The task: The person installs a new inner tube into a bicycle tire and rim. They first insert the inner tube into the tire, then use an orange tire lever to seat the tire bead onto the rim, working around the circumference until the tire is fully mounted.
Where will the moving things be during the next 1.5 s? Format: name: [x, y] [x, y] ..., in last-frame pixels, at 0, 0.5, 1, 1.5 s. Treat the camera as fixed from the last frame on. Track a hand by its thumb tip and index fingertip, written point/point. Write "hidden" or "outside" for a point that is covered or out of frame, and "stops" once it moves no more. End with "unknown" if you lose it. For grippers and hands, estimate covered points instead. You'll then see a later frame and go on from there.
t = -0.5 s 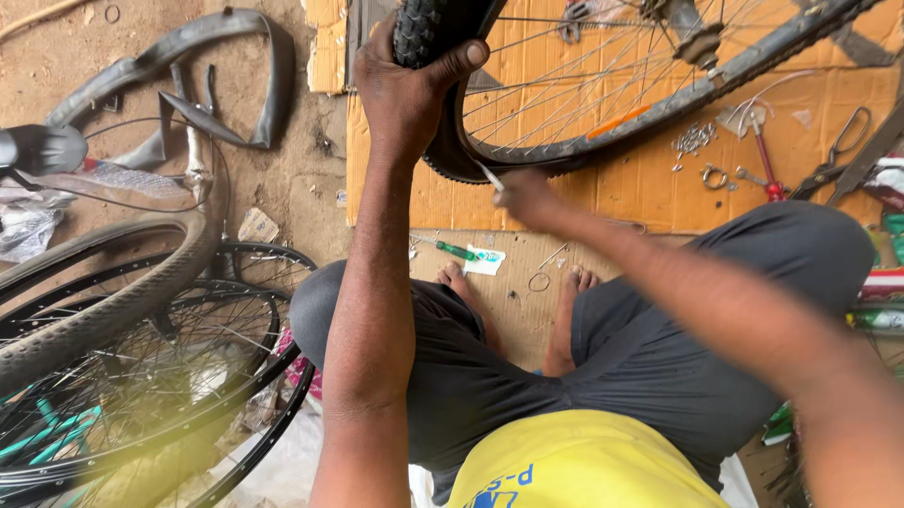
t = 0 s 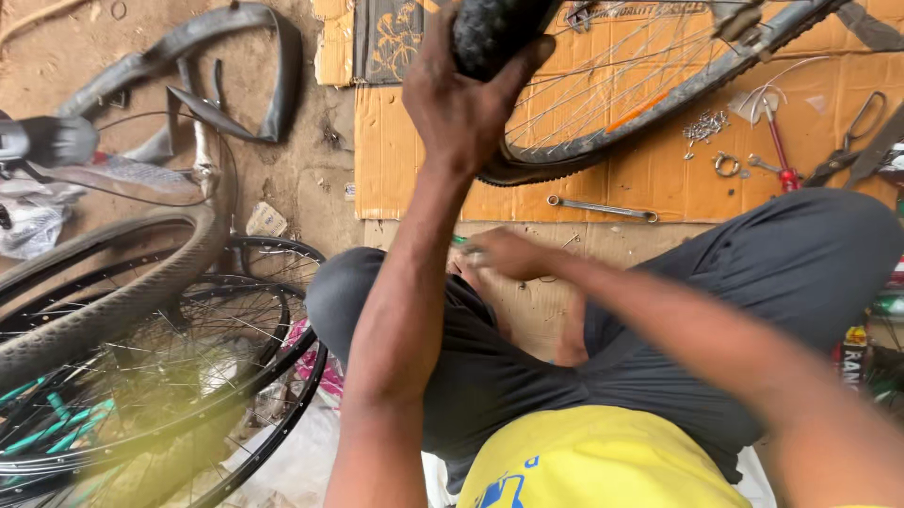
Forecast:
bicycle wheel with black knobby tire: [621, 78] [621, 84] [646, 87] [622, 87]
small metal tire lever: [472, 254] [538, 153] [497, 203] [572, 165]
left hand: [546, 50]/[481, 9] [533, 56]/[476, 13] [572, 42]/[495, 6] [530, 32]/[474, 26]
right hand: [474, 264]/[466, 254] [574, 165]/[573, 167] [481, 206]/[480, 205] [596, 174]/[596, 168]

